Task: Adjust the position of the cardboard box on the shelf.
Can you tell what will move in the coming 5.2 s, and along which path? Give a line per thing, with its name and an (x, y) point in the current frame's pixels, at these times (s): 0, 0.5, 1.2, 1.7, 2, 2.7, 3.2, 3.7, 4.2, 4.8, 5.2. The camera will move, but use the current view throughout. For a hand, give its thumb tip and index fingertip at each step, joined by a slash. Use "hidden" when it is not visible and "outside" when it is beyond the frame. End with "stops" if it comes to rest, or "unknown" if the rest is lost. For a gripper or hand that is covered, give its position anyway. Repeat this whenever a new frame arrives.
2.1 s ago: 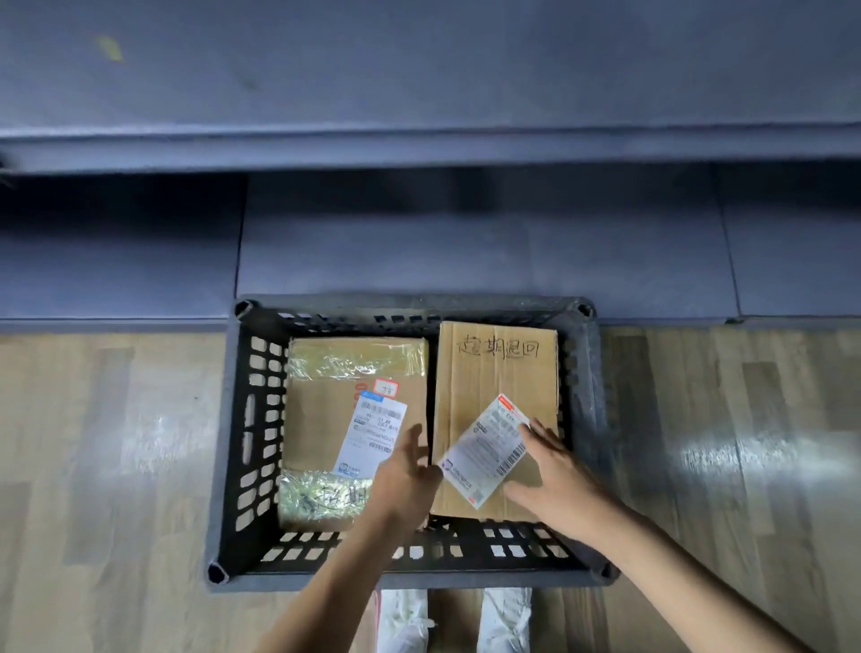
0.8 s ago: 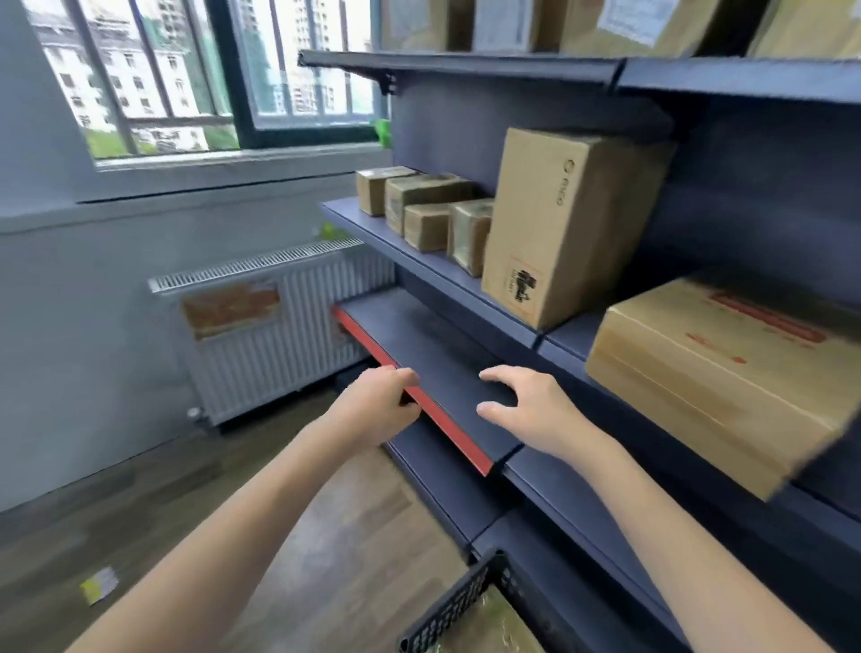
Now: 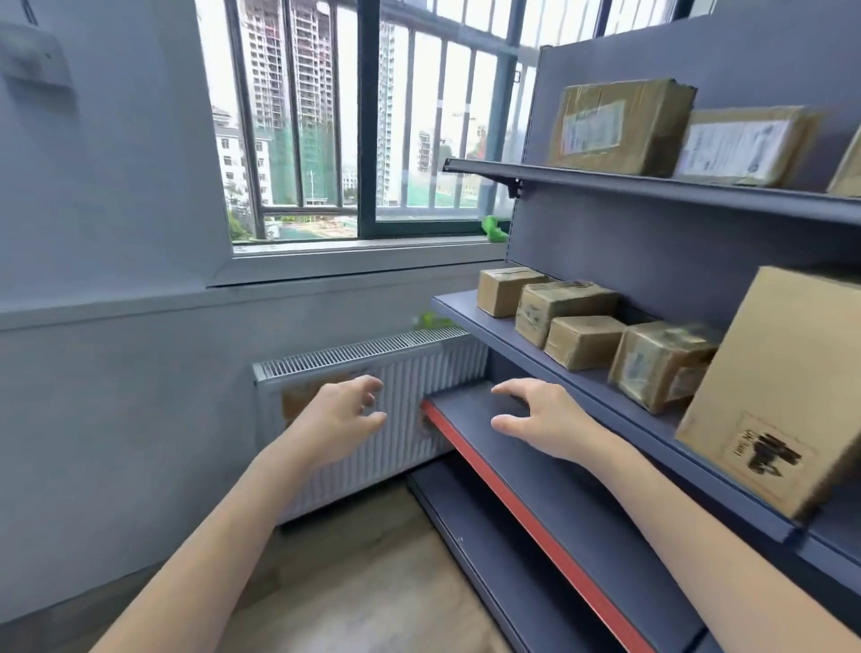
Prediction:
small plain cardboard box with white label: (510, 291) (510, 291) (510, 291) (510, 291) (505, 290) (498, 265) (476, 252) (482, 252) (493, 258) (480, 251) (479, 249)
left hand: (383, 409)/(384, 381) (405, 329)/(406, 314) (428, 277)/(432, 273) (455, 271)/(461, 265) (492, 264)/(495, 255) (490, 255)/(492, 249) (471, 248)/(469, 230) (459, 237)/(476, 231) (471, 251)/(483, 242) (463, 243)/(470, 233) (460, 231)/(463, 223)
right hand: (491, 414)/(489, 382) (476, 326)/(478, 303) (469, 284)/(475, 274) (486, 279)/(509, 276) (498, 271)/(528, 273) (489, 261)/(507, 243) (472, 252)/(477, 236) (477, 252)/(501, 253) (481, 260)/(504, 252) (473, 252)/(486, 257) (487, 251)/(505, 258)

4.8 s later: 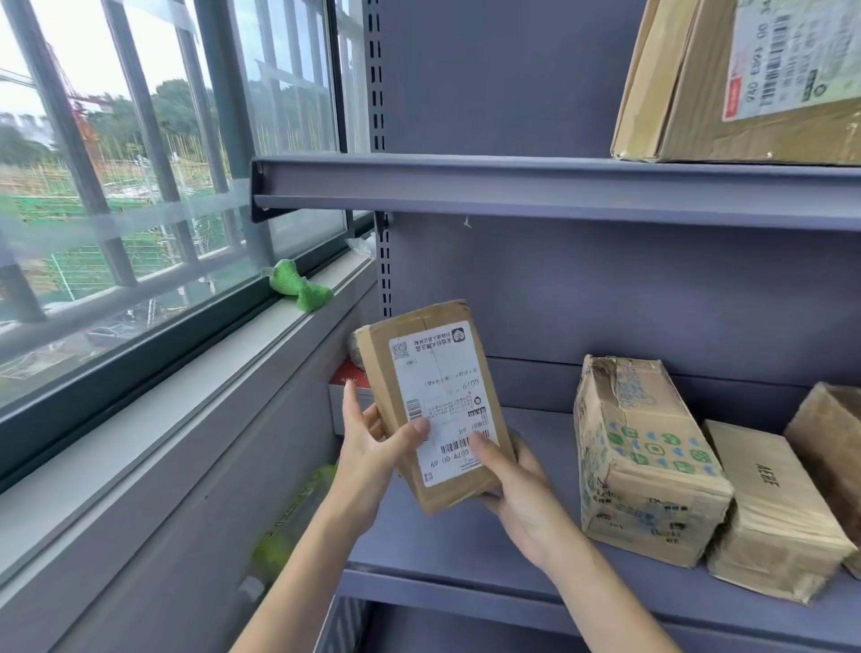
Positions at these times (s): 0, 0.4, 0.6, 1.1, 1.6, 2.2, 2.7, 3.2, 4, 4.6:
small plain cardboard box with white label: (435, 407) (431, 403) (449, 425) (470, 457) (439, 459) (455, 440) (453, 445) (468, 453) (460, 439) (460, 439)
cardboard box with green and blue print: (648, 458) (648, 458) (648, 458) (648, 458) (648, 458) (648, 458) (648, 458) (648, 458) (648, 458) (676, 464)
left hand: (430, 435)/(371, 364) (390, 395)/(348, 348) (402, 407)/(387, 383) (448, 475)/(422, 425) (465, 482)/(425, 384) (447, 452)/(408, 406) (446, 460)/(391, 397) (425, 481)/(405, 423) (511, 468)/(510, 420) (677, 496)/(642, 434)
right hand: (463, 443)/(463, 417) (495, 419)/(502, 397) (514, 423)/(526, 389) (498, 413)/(507, 366) (446, 439)/(433, 405) (459, 461)/(473, 427) (487, 440)/(482, 403) (467, 520)/(448, 463) (568, 469)/(568, 423) (743, 494)/(756, 453)

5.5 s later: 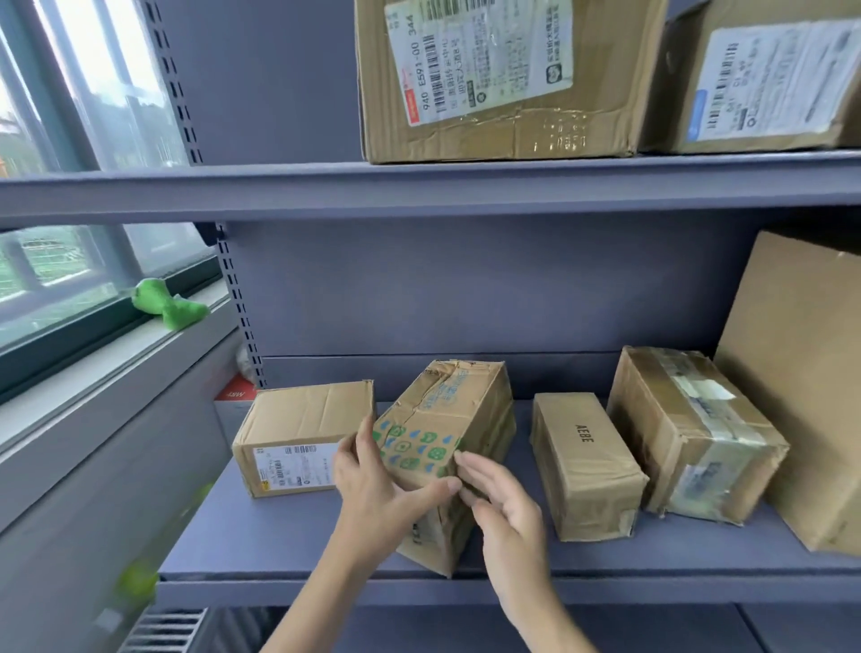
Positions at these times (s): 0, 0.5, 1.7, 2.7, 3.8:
cardboard box with green and blue print: (444, 455) (452, 454) (469, 456) (478, 472) (451, 441)
left hand: (457, 485)/(373, 410) (378, 473)/(361, 434) (442, 525)/(401, 440) (451, 504)/(445, 472) (430, 458)/(436, 393)
right hand: (471, 499)/(451, 460) (488, 481)/(537, 452) (494, 506)/(521, 432) (472, 550)/(506, 430) (446, 469)/(457, 394)

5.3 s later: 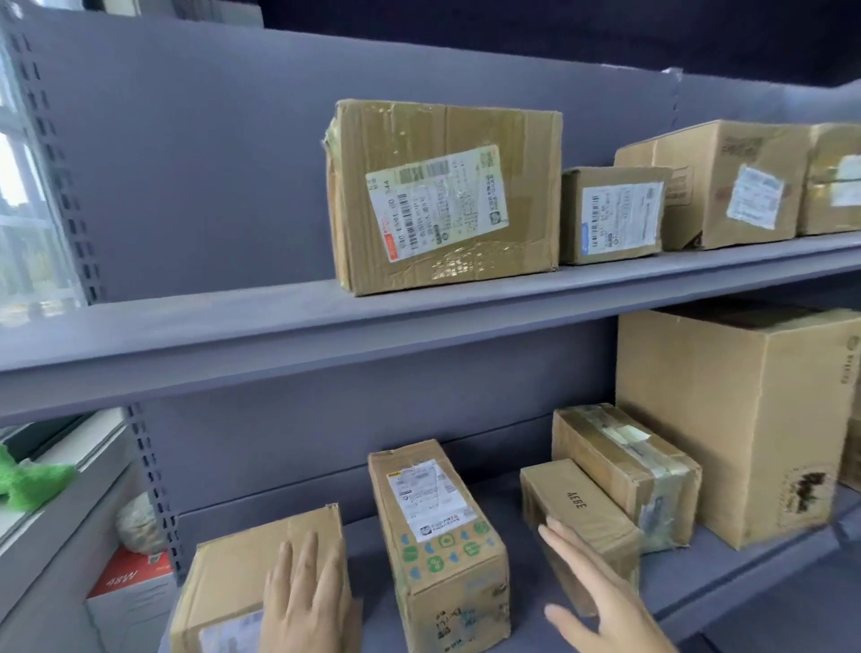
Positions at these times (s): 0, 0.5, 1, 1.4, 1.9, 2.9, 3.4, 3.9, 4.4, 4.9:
small narrow cardboard box marked AEBE: (581, 528) (581, 528) (593, 528) (620, 517) (633, 555) (641, 552) (593, 558) (550, 512) stops
left hand: (354, 583)/(347, 540) (600, 559)/(594, 518) (643, 593)/(597, 526) (662, 549)/(589, 492) (655, 564)/(590, 485) (692, 614)/(604, 535) (626, 634)/(574, 577) (543, 525)/(520, 472) (542, 534)/(513, 479) (649, 530)/(610, 478)
right hand: (539, 606)/(539, 517) (646, 575)/(647, 528) (630, 598)/(621, 529) (669, 574)/(649, 488) (654, 512)/(631, 493) (697, 589)/(621, 513) (615, 597)/(616, 499) (565, 535)/(565, 465) (559, 529)/(563, 459) (685, 495)/(697, 440)

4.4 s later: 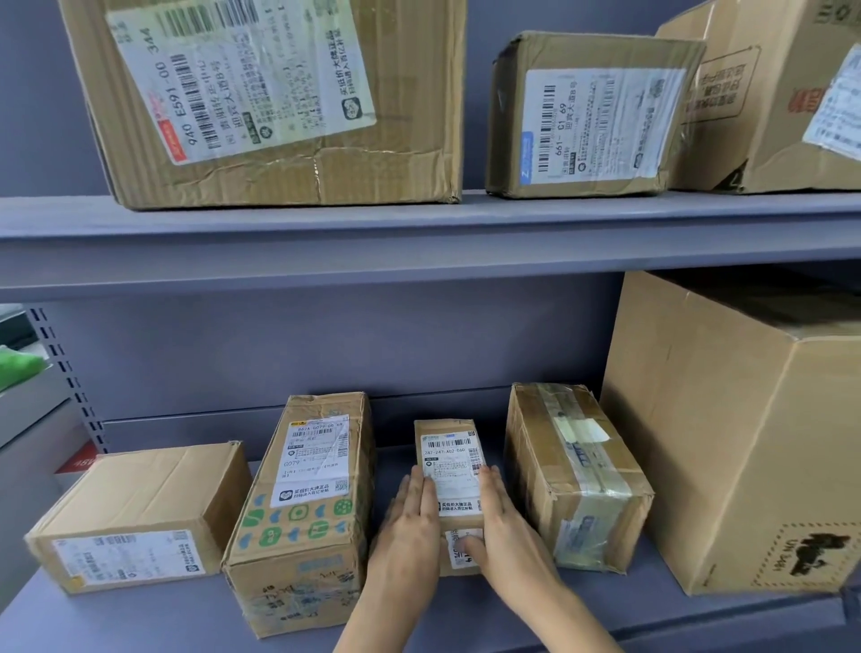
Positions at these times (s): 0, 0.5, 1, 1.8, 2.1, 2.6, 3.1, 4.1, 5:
small narrow cardboard box marked AEBE: (451, 494) (425, 480) stops
taped cardboard box with handwriting: (577, 474) (577, 474) (606, 509) (643, 549) (605, 521) (569, 515) (588, 533) (610, 580) (584, 562)
left hand: (436, 524)/(421, 457) (544, 559)/(525, 483) (619, 552)/(592, 444) (677, 640)/(592, 521) (602, 594)/(534, 518) (513, 495)/(477, 442) (490, 503)/(496, 490) (536, 649)/(487, 497) (485, 585)/(453, 490)
right hand: (456, 523)/(487, 447) (615, 525)/(655, 462) (646, 579)/(694, 481) (694, 518)/(721, 473) (704, 474)/(716, 475) (666, 545)/(695, 556) (700, 624)/(705, 615) (733, 557)/(746, 542) outside/(665, 563)

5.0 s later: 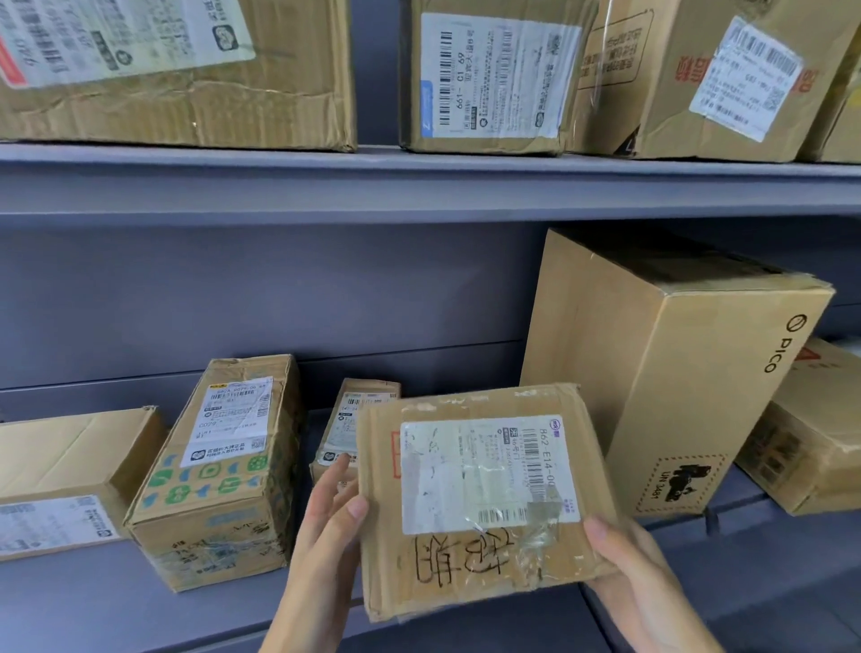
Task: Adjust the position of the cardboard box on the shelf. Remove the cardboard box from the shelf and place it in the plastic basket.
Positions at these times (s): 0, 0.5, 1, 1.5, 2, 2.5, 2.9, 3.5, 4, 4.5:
taped cardboard box with handwriting: (482, 498) (577, 601) outside hidden outside outside outside outside outside outside

